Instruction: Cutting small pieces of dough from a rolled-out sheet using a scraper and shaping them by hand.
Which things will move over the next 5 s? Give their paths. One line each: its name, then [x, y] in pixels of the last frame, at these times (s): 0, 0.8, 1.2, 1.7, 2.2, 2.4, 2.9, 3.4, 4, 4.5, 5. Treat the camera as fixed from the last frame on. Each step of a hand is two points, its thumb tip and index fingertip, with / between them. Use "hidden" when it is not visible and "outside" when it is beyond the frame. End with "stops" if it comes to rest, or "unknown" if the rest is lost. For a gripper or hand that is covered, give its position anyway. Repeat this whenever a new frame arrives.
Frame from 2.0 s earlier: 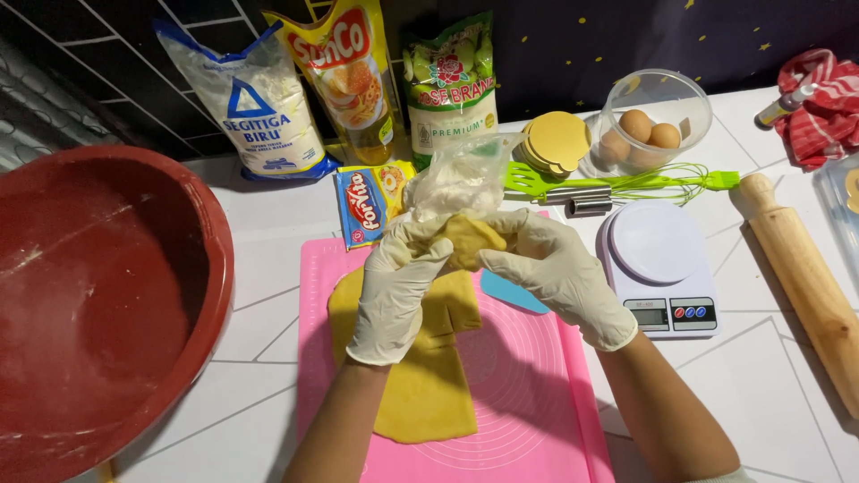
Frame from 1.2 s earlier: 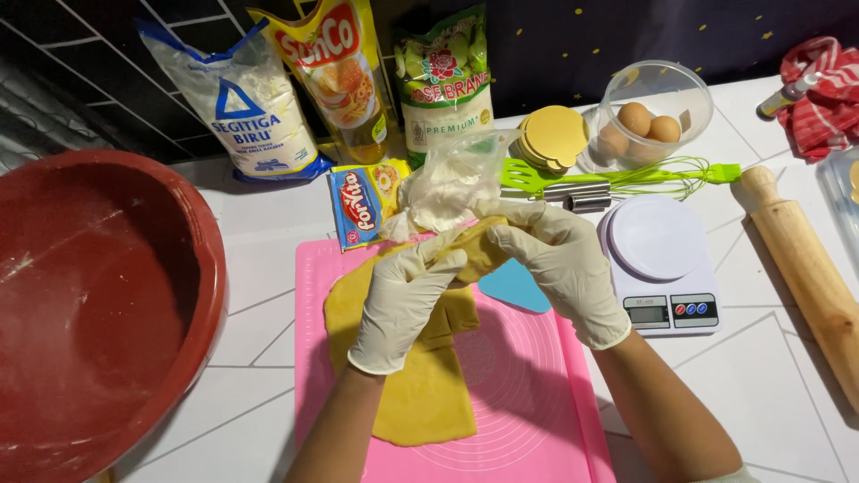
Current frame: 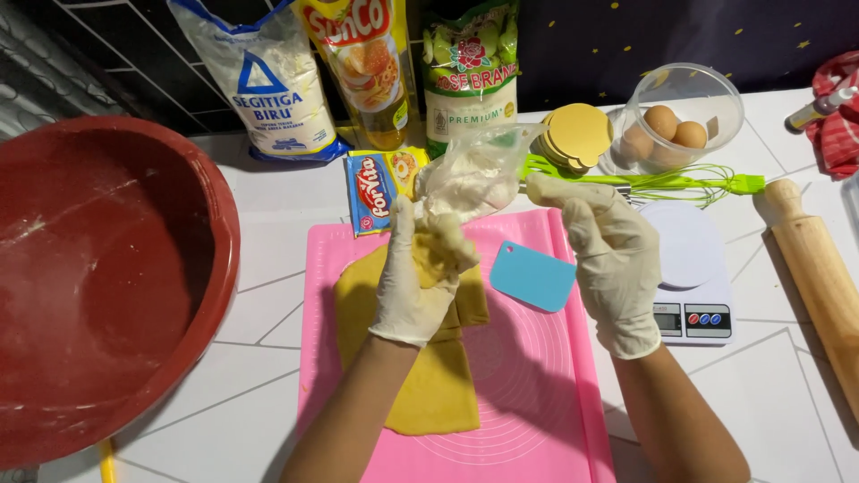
small yellow dough piece: [431, 255] [429, 257] [426, 251] [418, 253] [399, 255] [411, 259] [438, 247] [468, 229] [393, 252] [407, 265] [409, 273]
left hand: [394, 204]/[441, 225] [404, 208]/[435, 235] [392, 213]/[443, 216] [399, 209]/[419, 216] [381, 203]/[395, 269] [399, 206]/[418, 232] [423, 195]/[434, 204] [429, 204]/[438, 202] [377, 205]/[401, 236] [402, 213]/[407, 262] [375, 215]/[380, 267]
right hand: [560, 198]/[545, 188] [575, 191]/[522, 205] [539, 197]/[522, 208] [533, 198]/[519, 207] [542, 201]/[517, 215] [540, 203]/[517, 216] [531, 212]/[512, 222] [468, 261]/[481, 206] [499, 239]/[485, 225] [498, 240]/[482, 247] [481, 246]/[469, 256]

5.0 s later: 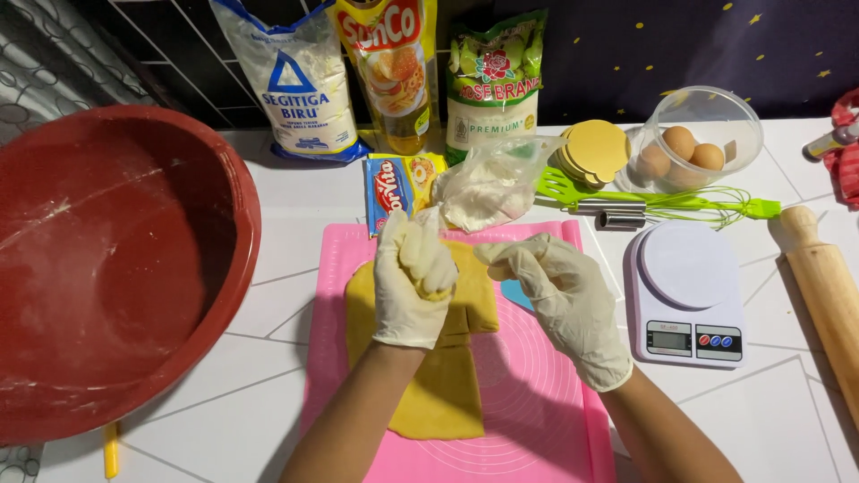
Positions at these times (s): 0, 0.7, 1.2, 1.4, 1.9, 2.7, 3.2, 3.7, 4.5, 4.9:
small yellow dough piece: [427, 275] [462, 271] [471, 272] [465, 270] [464, 277] [475, 266] [482, 265] [470, 260] [456, 258] [461, 256]
left hand: [397, 216]/[399, 267] [410, 223]/[450, 221] [399, 214]/[435, 231] [410, 219]/[442, 243] [408, 223]/[432, 265] [427, 226]/[449, 248] [445, 233]/[466, 226] [439, 213]/[470, 204] [420, 202]/[460, 179] [440, 211]/[456, 198]
right hand: [503, 252]/[489, 262] [462, 294]/[472, 243] [482, 291]/[485, 256] [471, 282]/[464, 232] [455, 331]/[461, 221] [470, 308]/[475, 217] [464, 324]/[494, 208] [463, 312]/[477, 214] [460, 323]/[471, 237] [486, 292]/[481, 223]

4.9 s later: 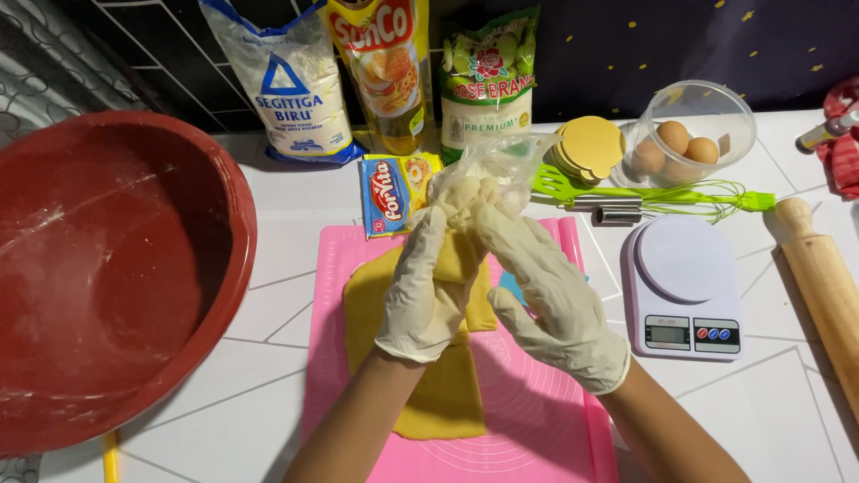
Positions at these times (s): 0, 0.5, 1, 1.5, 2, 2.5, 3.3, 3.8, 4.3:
small yellow dough piece: [458, 255] [463, 274] [447, 256] [448, 256] [487, 263] [505, 256] [500, 251] [501, 261] [505, 257]
left hand: [435, 210]/[451, 197] [481, 279]/[463, 210] [427, 202]/[452, 183] [430, 240]/[417, 203] [462, 263]/[464, 233] [521, 265]/[511, 222] [510, 268]/[489, 226] [503, 271]/[486, 232] [497, 261]/[484, 228]
right hand: [483, 290]/[476, 221] [473, 287]/[473, 256] [446, 331]/[455, 233] [479, 278]/[473, 219] [482, 274]/[492, 219] [506, 248]/[512, 228] [517, 236]/[514, 221] [505, 253]/[509, 245] [514, 243]/[508, 237]

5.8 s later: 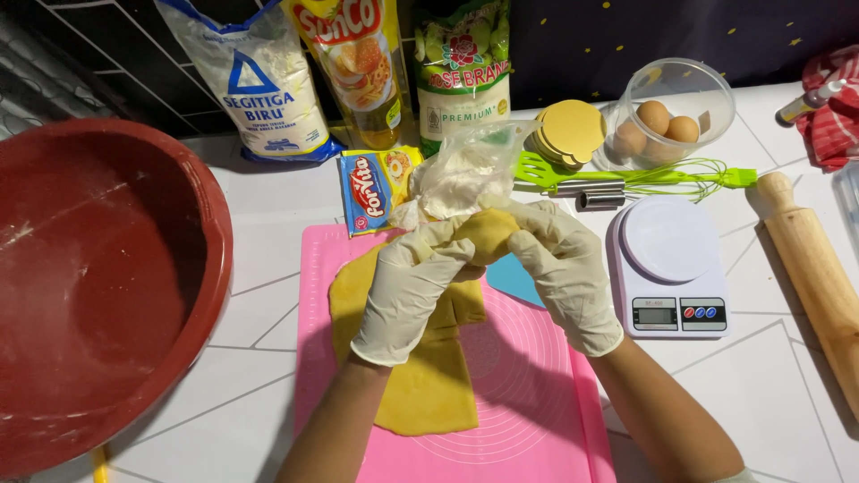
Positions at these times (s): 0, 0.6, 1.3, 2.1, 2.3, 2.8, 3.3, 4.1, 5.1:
small yellow dough piece: [486, 236] [486, 249] [491, 248] [483, 248] [453, 289] [429, 281] [442, 292] [422, 277] [434, 280]
left hand: [488, 247]/[475, 223] [466, 256]/[470, 243] [488, 251]/[473, 226] [473, 224]/[474, 218] [467, 205]/[484, 203] [431, 189]/[481, 192] [438, 184]/[485, 217] [383, 179]/[450, 205] [406, 187]/[479, 175]
right hand: [499, 230]/[495, 208] [487, 237]/[490, 229] [488, 224]/[485, 238] [486, 248]/[481, 219] [466, 301]/[469, 260] [421, 365]/[424, 259] [445, 363]/[441, 270] [434, 362]/[426, 305] [448, 349]/[434, 276]

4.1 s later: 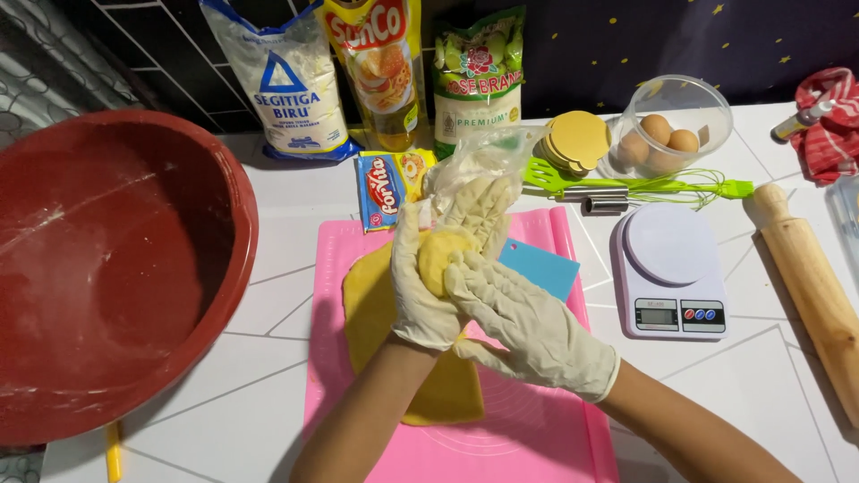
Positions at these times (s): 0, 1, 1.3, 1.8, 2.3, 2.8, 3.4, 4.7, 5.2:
small yellow dough piece: [447, 262] [457, 265] [467, 255] [464, 266] [457, 256] [485, 280] [511, 231] [495, 223] [501, 231]
left hand: [417, 167]/[478, 193] [435, 178]/[501, 170] [431, 186]/[498, 174] [424, 187]/[495, 168] [415, 186]/[478, 169] [457, 209]/[523, 203] [500, 240]/[499, 219] [492, 231]/[476, 212] [497, 250]/[482, 226]
right hand: [452, 347]/[448, 290] [468, 331]/[458, 261] [458, 351]/[453, 289] [493, 318]/[474, 267] [458, 337]/[441, 294] [501, 286]/[499, 206] [534, 213]/[526, 226] [526, 219]/[504, 206] [502, 234]/[501, 217]

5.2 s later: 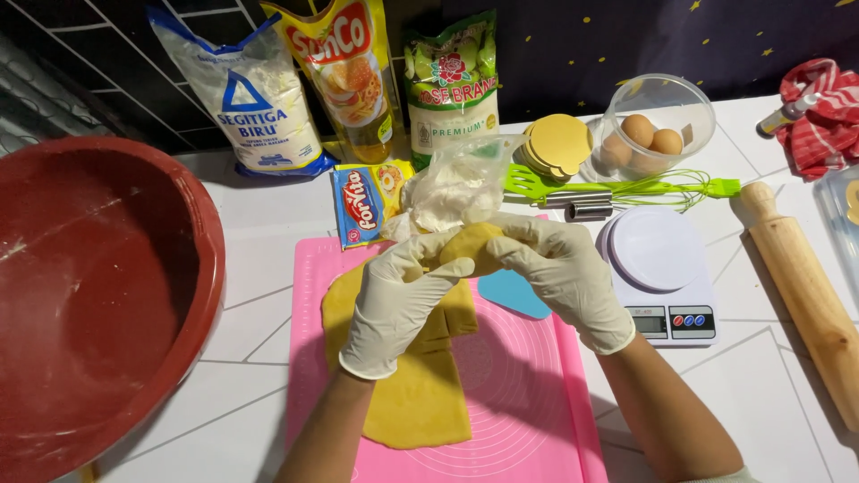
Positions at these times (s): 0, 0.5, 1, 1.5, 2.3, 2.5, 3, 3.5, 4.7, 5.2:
small yellow dough piece: [472, 250] [473, 254] [482, 258] [475, 260] [469, 256] [473, 265] [482, 279] [482, 278] [477, 270] [468, 256]
left hand: [468, 269]/[453, 245] [486, 264]/[468, 234] [476, 264]/[473, 240] [481, 258]/[475, 243] [475, 256]/[462, 236] [467, 272]/[457, 253] [486, 285]/[475, 269] [489, 279]/[482, 263] [478, 269]/[467, 253] [473, 256]/[460, 228]
right hand: [474, 253]/[472, 235] [490, 227]/[481, 231] [490, 232]/[491, 244] [484, 241]/[475, 234] [464, 266]/[472, 230] [469, 253]/[468, 246] [479, 250]/[490, 257] [471, 245]/[488, 265] [485, 239]/[477, 230] [470, 261]/[469, 232]

